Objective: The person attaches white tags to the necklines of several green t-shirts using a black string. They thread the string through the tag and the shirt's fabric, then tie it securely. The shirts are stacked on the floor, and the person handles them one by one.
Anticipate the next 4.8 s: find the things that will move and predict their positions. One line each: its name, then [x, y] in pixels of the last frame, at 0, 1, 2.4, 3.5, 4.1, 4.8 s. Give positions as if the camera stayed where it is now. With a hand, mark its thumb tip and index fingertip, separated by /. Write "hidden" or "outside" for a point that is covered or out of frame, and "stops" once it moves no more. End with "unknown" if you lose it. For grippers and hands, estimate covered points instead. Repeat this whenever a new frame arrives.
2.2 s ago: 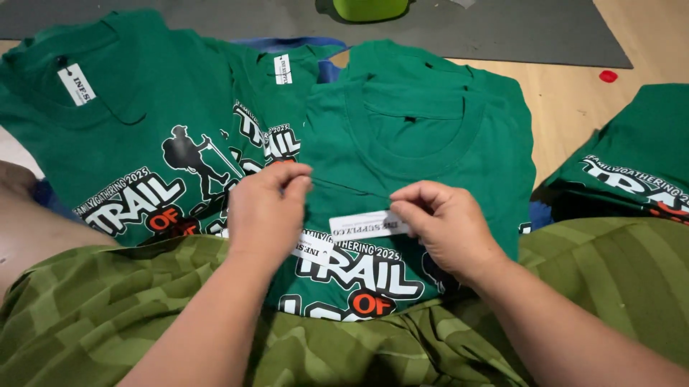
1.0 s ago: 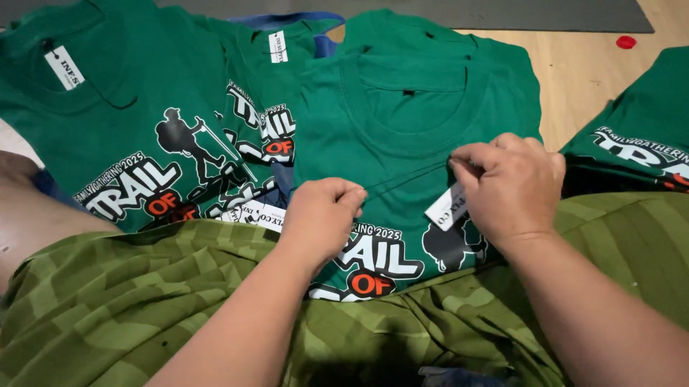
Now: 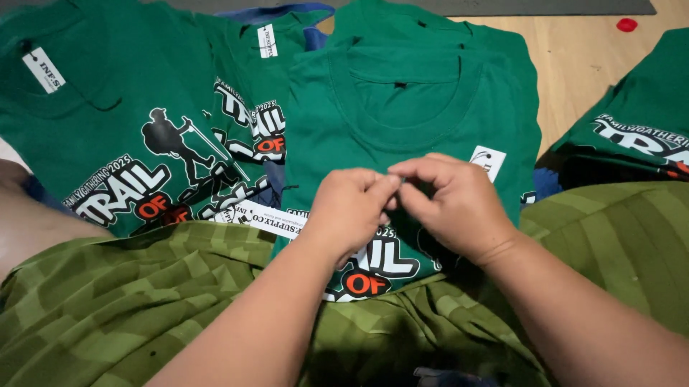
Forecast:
white tag with black string: [486, 163] [468, 205] [472, 196] stops
left hand: [388, 184]/[394, 199] [385, 86]/[382, 89] [386, 92]/[387, 88] [386, 92]/[387, 93] [385, 89]/[387, 91] [383, 81]/[386, 89]
right hand: [405, 189]/[392, 178] [411, 91]/[411, 89] [407, 90]/[401, 85] [403, 90]/[398, 88] stops

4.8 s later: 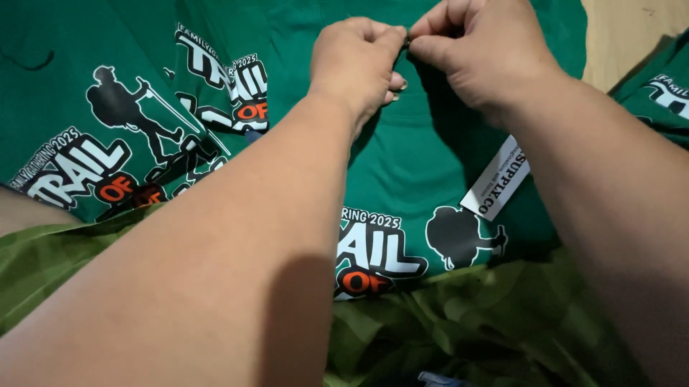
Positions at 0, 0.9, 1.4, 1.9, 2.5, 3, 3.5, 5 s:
white tag with black string: [497, 178] [496, 181] [497, 180] [498, 179] [499, 177] [497, 173] [444, 149] [409, 86]
left hand: [398, 32]/[400, 43] [406, 30]/[405, 42] [403, 29]/[408, 35] [404, 32]/[409, 38] [403, 30]/[408, 37] [346, 9]/[366, 10] [333, 51]/[340, 53] [400, 132]/[406, 145]
right hand: [421, 47]/[415, 44] [417, 42]/[425, 43] [422, 41]/[420, 43] [423, 38]/[418, 39] [421, 34]/[416, 33] [422, 34]/[422, 39] [527, 48]/[521, 26] [396, 51]/[421, 87]

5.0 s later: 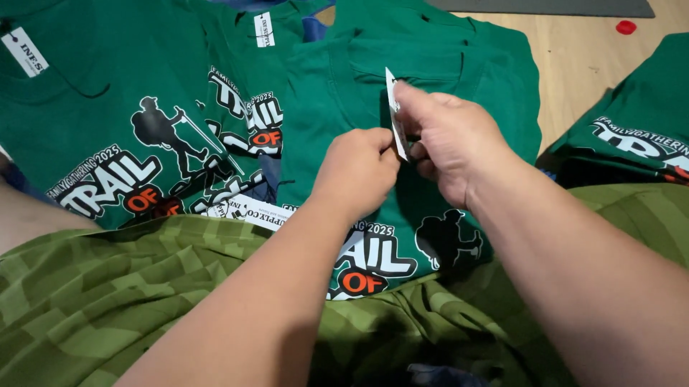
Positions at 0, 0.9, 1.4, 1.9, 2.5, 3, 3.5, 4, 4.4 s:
green printed t-shirt: [398, 188] [387, 175] [384, 174] [388, 177] [393, 181] [390, 180] [390, 179] [389, 186] [396, 186]
white tag with black string: [396, 114] [393, 98] [408, 83] [402, 85] [391, 97] [391, 97] [391, 97] [388, 105] [398, 99]
left hand: [389, 151]/[394, 163] [363, 135]/[362, 138] [361, 128]/[358, 125] [382, 144]/[374, 132] [376, 132]/[380, 131] [371, 138]/[377, 135] [378, 137]/[378, 130] [378, 144]/[378, 142] [384, 133]/[381, 133]
right hand: [386, 86]/[406, 114] [405, 102]/[407, 92] [409, 97]/[412, 97] [405, 104]/[406, 105] [416, 161]/[434, 168] [409, 150]/[417, 157] [405, 130]/[428, 144] [412, 124]/[414, 132] [427, 96]/[418, 84]

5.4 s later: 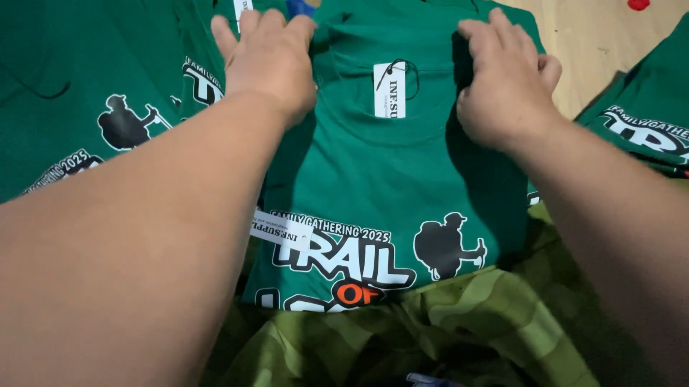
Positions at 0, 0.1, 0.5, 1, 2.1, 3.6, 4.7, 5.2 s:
green printed t-shirt: [388, 177] [384, 174] [383, 172] [395, 178] [279, 243] outside outside outside
white tag with black string: [390, 89] [390, 89] [390, 89] [389, 94] [294, 110] outside outside hidden
left hand: [292, 81]/[304, 30] [280, 74]/outside [279, 65]/[301, 28] [273, 30]/[275, 54] [205, 179]/[208, 148] outside [226, 247]/[243, 240] [238, 232]/[244, 224]
right hand: [477, 96]/[468, 25] [474, 92]/[467, 15] [469, 82]/[486, 48] [503, 99]/[501, 98] [378, 160]/[374, 101] outside [266, 229]/[254, 224] [252, 205]/[245, 197]

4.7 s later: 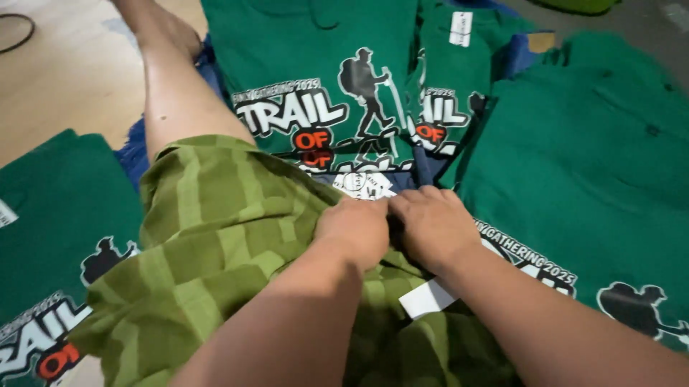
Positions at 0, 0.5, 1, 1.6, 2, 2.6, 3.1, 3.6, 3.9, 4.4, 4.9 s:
white paper tag: hidden [406, 209] [442, 193] [541, 222] [468, 242] [468, 242] [468, 242] [522, 244] [557, 245] [618, 246] [626, 278]
white paper tag: hidden hidden hidden [549, 251] [545, 302] stops
black string: hidden hidden hidden hidden [580, 224] [685, 231] [580, 221] outside [628, 238] [630, 202] [624, 210]
left hand: [373, 223]/[378, 222] [389, 215]/[390, 210] [432, 196]/[424, 201] [530, 191]/[522, 173] [568, 247]/[566, 212] [546, 230]/[544, 236] [547, 213]/[547, 213] [483, 226]/[484, 195] [513, 194]/[500, 185] [588, 209]/[585, 193] [614, 218]/[628, 204]
right hand: [409, 224]/[394, 214] [417, 198]/[415, 188] [452, 191]/[440, 183] [586, 227]/[577, 225] [606, 223]/[595, 216] outside [605, 238]/[597, 243] outside [628, 226]/[617, 214] [643, 219]/[624, 230] [627, 216]/[614, 237]

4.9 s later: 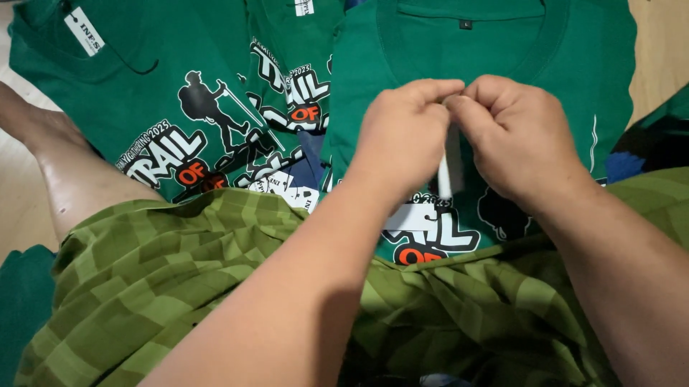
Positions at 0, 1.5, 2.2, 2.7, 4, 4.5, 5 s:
white paper tag: [447, 167] [464, 184] [490, 184] [513, 170] [512, 170] [513, 161] [532, 140]
black string: [452, 99] [475, 79] [496, 71] [480, 29] [475, 16] [467, 16] [462, 12]
left hand: [437, 113]/[457, 91] [457, 79]/[444, 28] [476, 59]/[467, 44] [464, 36]/[456, 27] [458, 10]/[459, 11] [453, 9]/[455, 11] [442, 23]/[444, 2]
right hand: [459, 104]/[461, 127] [485, 93]/[480, 82] [508, 67]/[505, 69] [499, 31]/[498, 31] [495, 18]/[494, 23] [481, 21]/[484, 13] [480, 13]/[476, 11]

